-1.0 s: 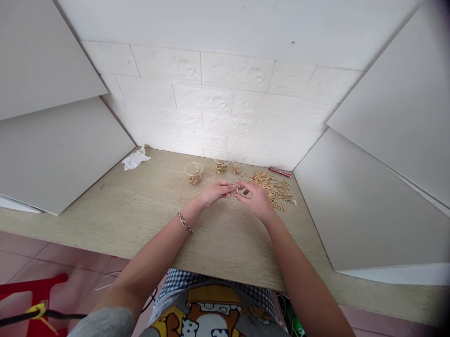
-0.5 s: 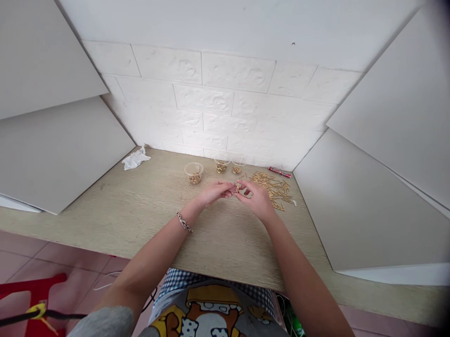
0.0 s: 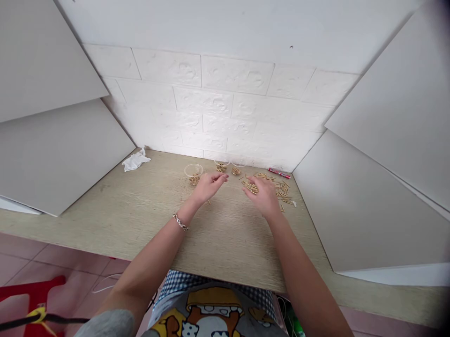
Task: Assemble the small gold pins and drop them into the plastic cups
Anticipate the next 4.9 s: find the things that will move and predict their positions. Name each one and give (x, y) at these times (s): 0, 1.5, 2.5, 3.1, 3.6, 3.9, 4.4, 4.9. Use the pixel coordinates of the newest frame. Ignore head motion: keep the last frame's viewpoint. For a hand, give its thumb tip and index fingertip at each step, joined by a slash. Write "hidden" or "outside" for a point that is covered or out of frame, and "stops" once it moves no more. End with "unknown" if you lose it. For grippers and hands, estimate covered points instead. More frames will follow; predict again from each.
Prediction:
left hand: (227, 177)/(229, 181) (204, 176)/(197, 183) (204, 163)/(206, 167) (200, 160)/(201, 166) (185, 157)/(185, 159) (174, 159)/(174, 162) (177, 157)/(178, 160) (215, 168)/(214, 171)
right hand: (245, 188)/(246, 180) (216, 173)/(216, 170) (214, 170)/(211, 165) (199, 172)/(197, 167) (196, 166)/(195, 170) (194, 178)/(191, 176) (192, 176)/(189, 177) (223, 180)/(220, 183)

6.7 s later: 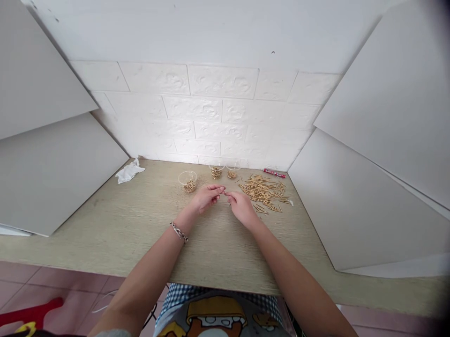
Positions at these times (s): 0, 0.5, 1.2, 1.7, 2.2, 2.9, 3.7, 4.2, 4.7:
left hand: (226, 190)/(225, 190) (229, 194)/(229, 193) (230, 193)/(229, 198) (227, 189)/(222, 199) (227, 190)/(226, 192) (227, 188)/(226, 194) stops
right hand: (230, 197)/(223, 195) (230, 195)/(231, 179) (230, 195)/(229, 181) (228, 193)/(228, 197) (232, 191)/(229, 190) stops

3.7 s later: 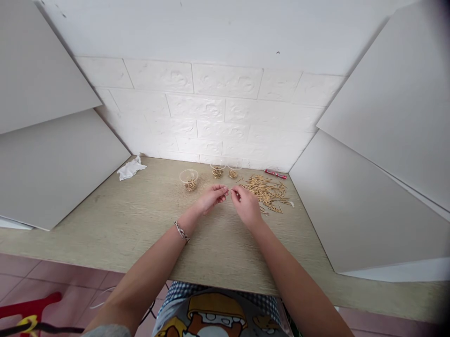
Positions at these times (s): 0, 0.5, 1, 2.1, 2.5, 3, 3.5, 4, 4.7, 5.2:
right hand: (232, 192)/(229, 192) (233, 191)/(229, 193) (233, 192)/(230, 192) (233, 192)/(230, 194) (236, 187)/(234, 187) (235, 187)/(233, 189) (239, 185)/(235, 190) (234, 189)/(232, 189) stops

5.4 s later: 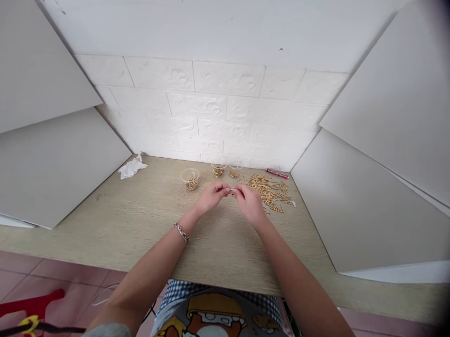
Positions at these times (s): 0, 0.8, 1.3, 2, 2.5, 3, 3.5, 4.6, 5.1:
left hand: (231, 190)/(230, 194) (232, 192)/(232, 197) (231, 191)/(231, 196) (230, 190)/(230, 195) (229, 193)/(227, 200) (225, 184)/(224, 193) (230, 187)/(230, 189) (234, 194)/(232, 184) (233, 194)/(233, 180)

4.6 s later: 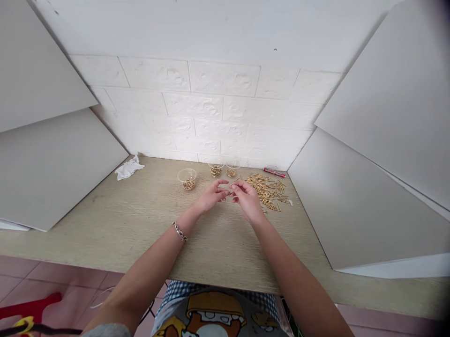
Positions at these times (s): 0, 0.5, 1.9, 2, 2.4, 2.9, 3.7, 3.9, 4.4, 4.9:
left hand: (231, 193)/(229, 183) (230, 193)/(230, 180) (227, 185)/(227, 192) (226, 184)/(227, 192) (229, 188)/(229, 190) (229, 187)/(229, 192) stops
right hand: (233, 186)/(232, 186) (232, 186)/(233, 187) (239, 181)/(236, 192) (237, 183)/(236, 193) (233, 188)/(230, 189) (232, 189)/(228, 190) stops

